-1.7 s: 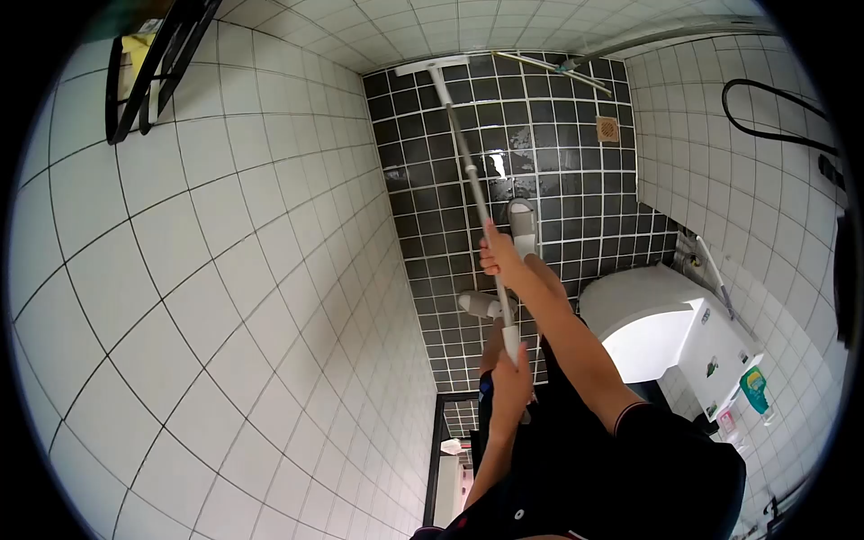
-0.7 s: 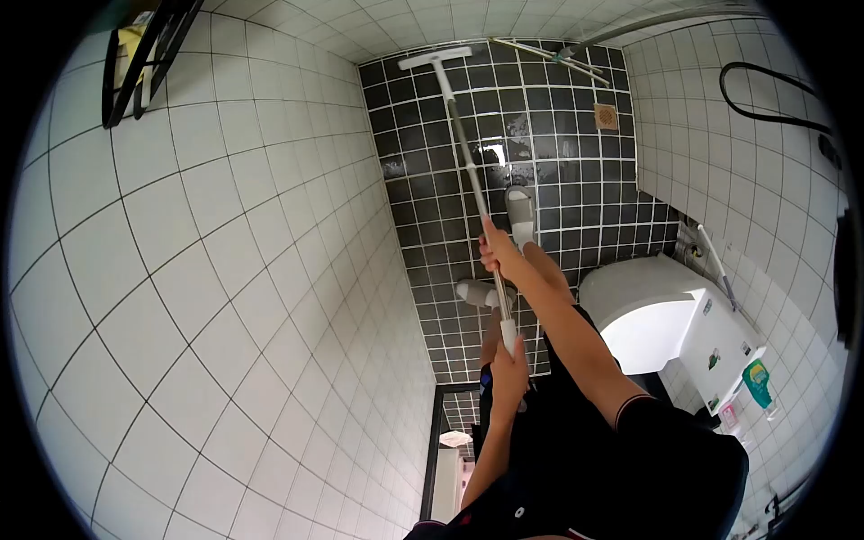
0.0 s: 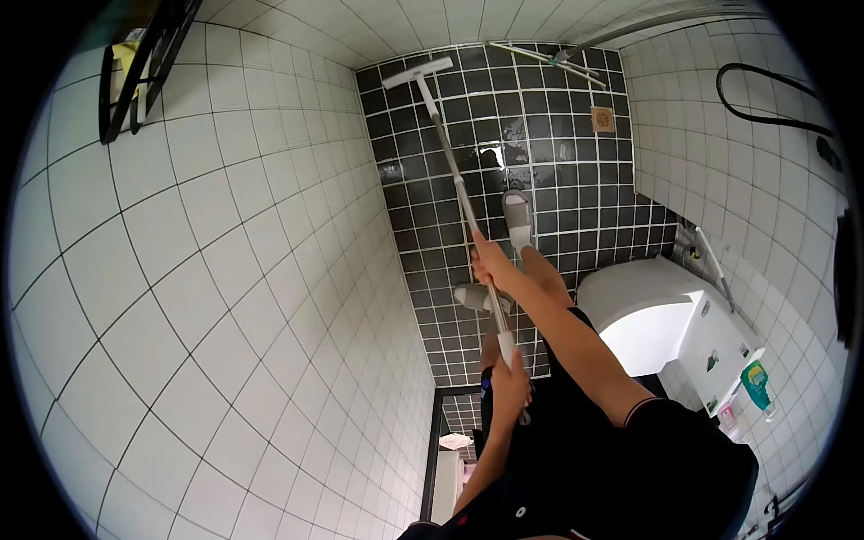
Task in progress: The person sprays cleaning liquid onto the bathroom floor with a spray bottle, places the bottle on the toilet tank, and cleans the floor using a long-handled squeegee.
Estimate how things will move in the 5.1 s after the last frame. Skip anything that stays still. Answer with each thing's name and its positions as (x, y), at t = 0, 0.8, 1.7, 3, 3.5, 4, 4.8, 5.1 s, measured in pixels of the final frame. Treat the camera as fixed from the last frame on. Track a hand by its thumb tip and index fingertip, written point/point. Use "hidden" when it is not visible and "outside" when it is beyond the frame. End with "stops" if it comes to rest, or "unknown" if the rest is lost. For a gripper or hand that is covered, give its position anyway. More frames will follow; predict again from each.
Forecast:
long-handled white squeegee: (462, 193) (465, 181) (462, 180) (370, 99) (342, 48) (470, 133) (443, 119) (357, 138)
left hand: (518, 348)/(520, 365) (526, 326)/(531, 339) (504, 343)/(526, 354) (394, 137)/(396, 166) (257, 144)/(275, 171) (574, 361)/(562, 345) (485, 260)/(459, 271) (283, 280)/(299, 280)
right hand: (475, 227)/(479, 255) (478, 215)/(482, 242) (477, 209)/(478, 236) (389, 118)/(395, 96) (318, 119)/(336, 115) (470, 155)/(465, 130) (444, 74)/(455, 92) (380, 90)/(391, 106)

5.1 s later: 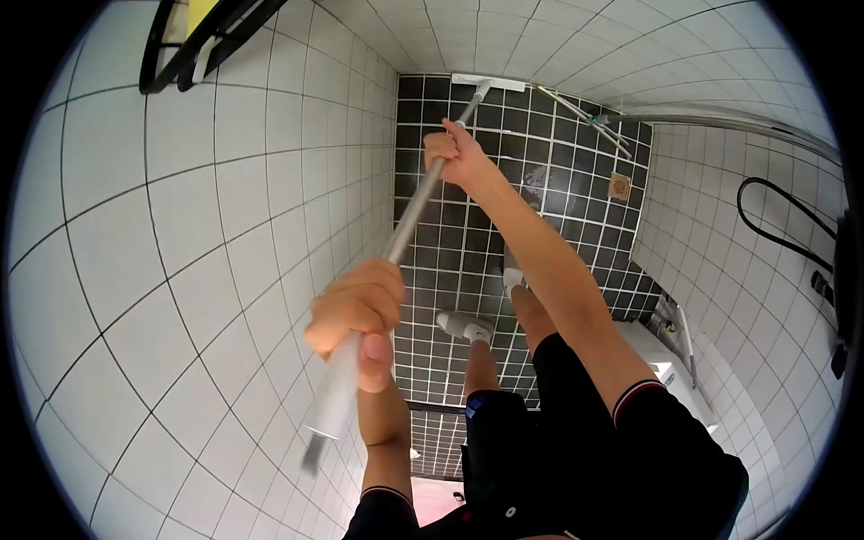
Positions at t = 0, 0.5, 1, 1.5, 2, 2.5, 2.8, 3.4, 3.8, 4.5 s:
long-handled white squeegee: (429, 181) (362, 181) (435, 202) (459, 303) (442, 347) (477, 285) (482, 232) (477, 284) (480, 286) (497, 256)
left hand: (375, 345)/(372, 334) (281, 330)/(285, 328) (451, 369)/(429, 357) (456, 468)/(453, 466) (391, 498)/(411, 495) (486, 468)/(477, 481) (487, 408)/(490, 422) (491, 438)/(491, 455) (489, 444)/(489, 457) (513, 380)/(514, 386)
right hand: (443, 120)/(452, 143) (384, 128)/(387, 146) (436, 138)/(440, 161) (468, 273)/(461, 299) (444, 350)/(431, 372) (475, 357)/(469, 368) (480, 300)/(476, 316) (478, 342)/(473, 350) (477, 347)/(471, 358) (491, 283)/(488, 290)

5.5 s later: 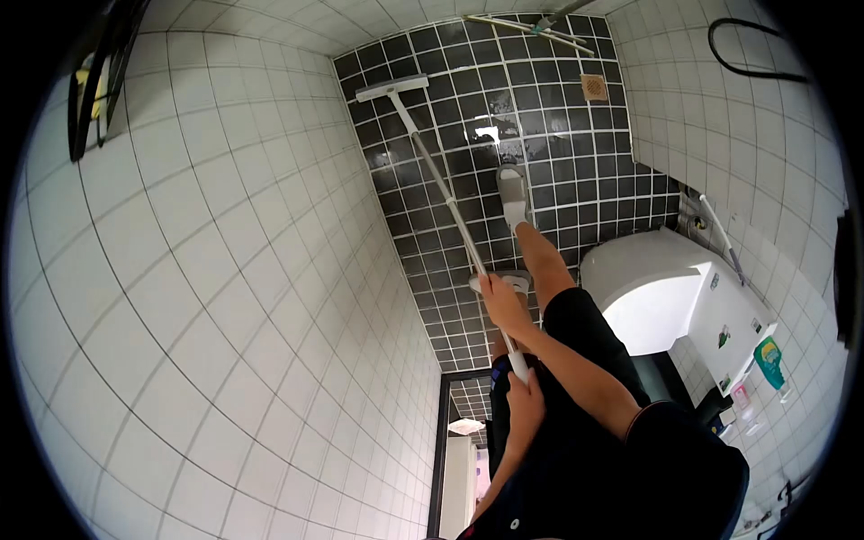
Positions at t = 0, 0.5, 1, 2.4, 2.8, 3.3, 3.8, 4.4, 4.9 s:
long-handled white squeegee: (456, 213) (456, 148) (454, 169) (565, 221) (513, 142) (547, 175) (532, 196) (498, 202) (480, 194)
left hand: (533, 371)/(525, 378) (549, 326)/(542, 338) (538, 349)/(530, 360) (623, 245)/(628, 257) (568, 181)/(570, 195) (605, 229)/(605, 240) (573, 243)/(573, 254) (534, 267)/(529, 275) (510, 260)/(504, 274)
right hand: (482, 277)/(487, 287) (482, 221)/(491, 233) (483, 238)/(490, 251) (683, 346)/(685, 346) (631, 289)/(639, 300) (645, 353)/(661, 359) (603, 375)/(620, 379) (540, 394)/(549, 402) (508, 389)/(518, 399)

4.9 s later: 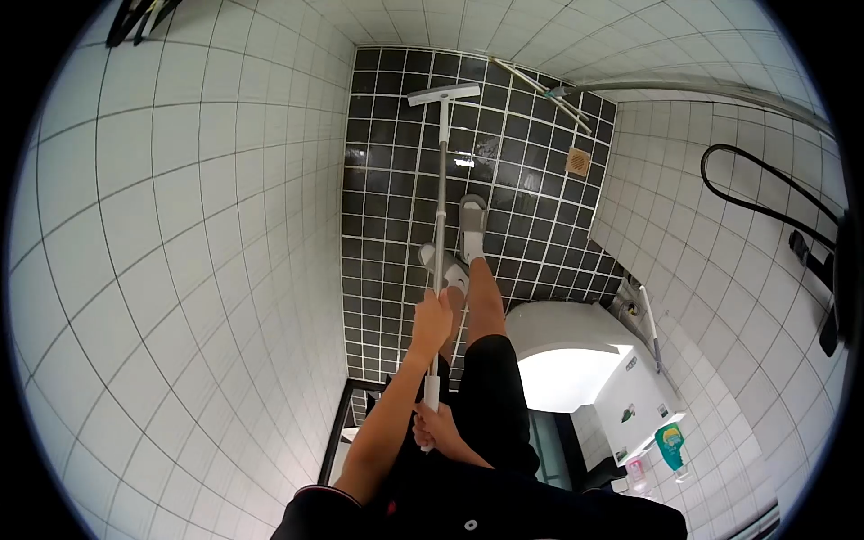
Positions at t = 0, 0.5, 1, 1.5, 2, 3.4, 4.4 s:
long-handled white squeegee: (440, 227) (436, 182) (432, 220) (426, 194) (419, 193) (459, 209) (456, 175)
left hand: (446, 292)/(438, 302) (433, 242)/(422, 252) (426, 278)/(415, 288) (423, 266)/(416, 286) (419, 277)/(409, 285) (461, 261)/(451, 266) (470, 220)/(469, 238)
right hand: (414, 404)/(421, 416) (389, 352)/(395, 369) (383, 389)/(387, 404) (376, 405)/(374, 415) (383, 392)/(381, 398) (429, 387)/(437, 394) (490, 334)/(494, 355)

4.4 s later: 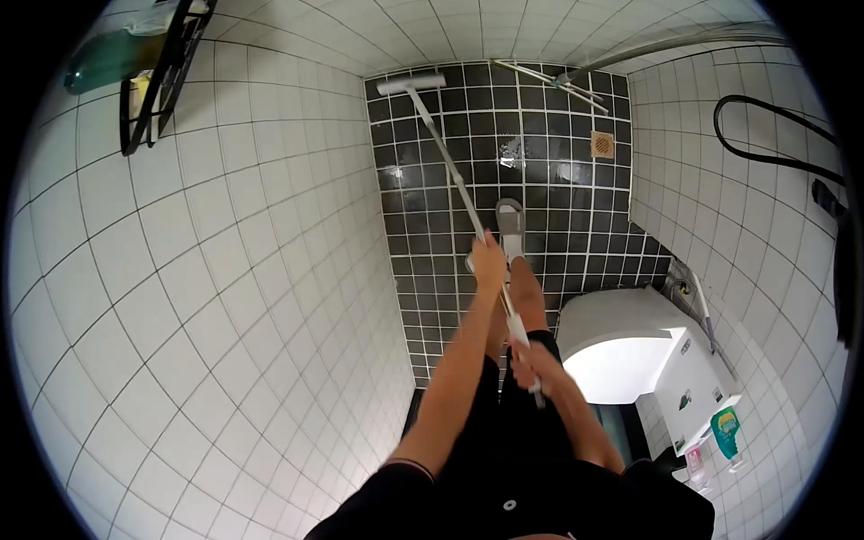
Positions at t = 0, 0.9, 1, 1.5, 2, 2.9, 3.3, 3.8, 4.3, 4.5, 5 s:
long-handled white squeegee: (464, 193) (481, 181) (482, 187) (493, 186) (508, 186) (506, 206) (498, 201) (472, 186) (436, 184) (418, 180) (408, 182)
left hand: (489, 231)/(492, 248) (488, 223)/(488, 241) (488, 227)/(488, 247) (498, 223)/(495, 243) (509, 232)/(504, 250) (514, 251)/(505, 270) (503, 250)/(495, 268) (481, 248)/(471, 263) (438, 242)/(431, 256) (415, 237)/(406, 249) (408, 233)/(399, 248)
right hand: (515, 338)/(521, 358) (525, 334)/(517, 349) (523, 337)/(515, 353) (537, 331)/(528, 348) (531, 345)/(524, 362) (529, 367)/(521, 385) (511, 364)/(505, 383) (479, 364)/(470, 390) (419, 342)/(407, 368) (384, 335)/(374, 361) (365, 333)/(357, 361)

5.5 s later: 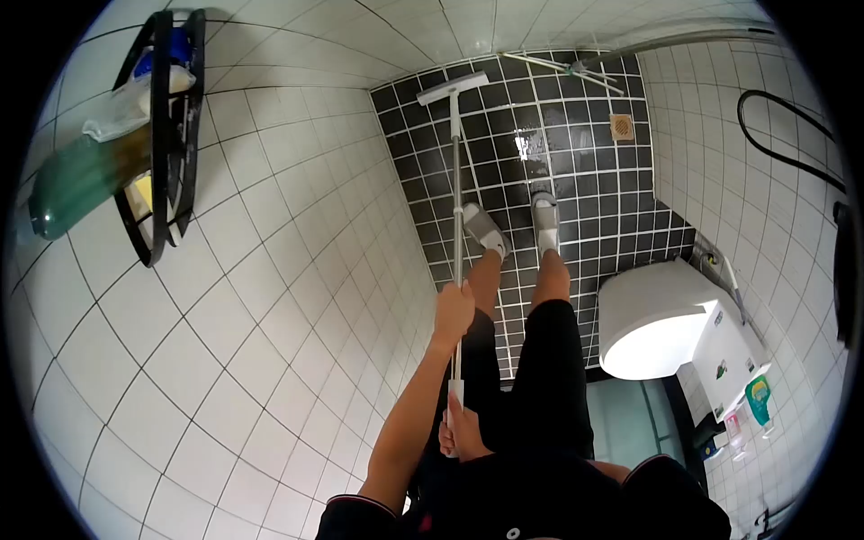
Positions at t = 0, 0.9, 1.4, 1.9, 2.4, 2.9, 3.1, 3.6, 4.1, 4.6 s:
long-handled white squeegee: (458, 223) (460, 230) (449, 205) (461, 218) (476, 219) (461, 202) (463, 203) (471, 214) (481, 209) (470, 207)
left hand: (461, 275)/(457, 291) (468, 274)/(464, 287) (462, 265)/(457, 275) (471, 266)/(468, 277) (493, 266)/(498, 287) (486, 256)/(491, 271) (485, 254)/(482, 262) (485, 257)/(487, 267) (498, 244)/(498, 272) (489, 229)/(494, 245)
right hand: (448, 387)/(448, 417) (454, 390)/(449, 417) (455, 387)/(446, 419) (462, 384)/(454, 414) (497, 390)/(487, 421) (484, 379)/(473, 413) (480, 377)/(468, 416) (479, 395)/(466, 433) (503, 388)/(491, 424) (495, 370)/(487, 401)

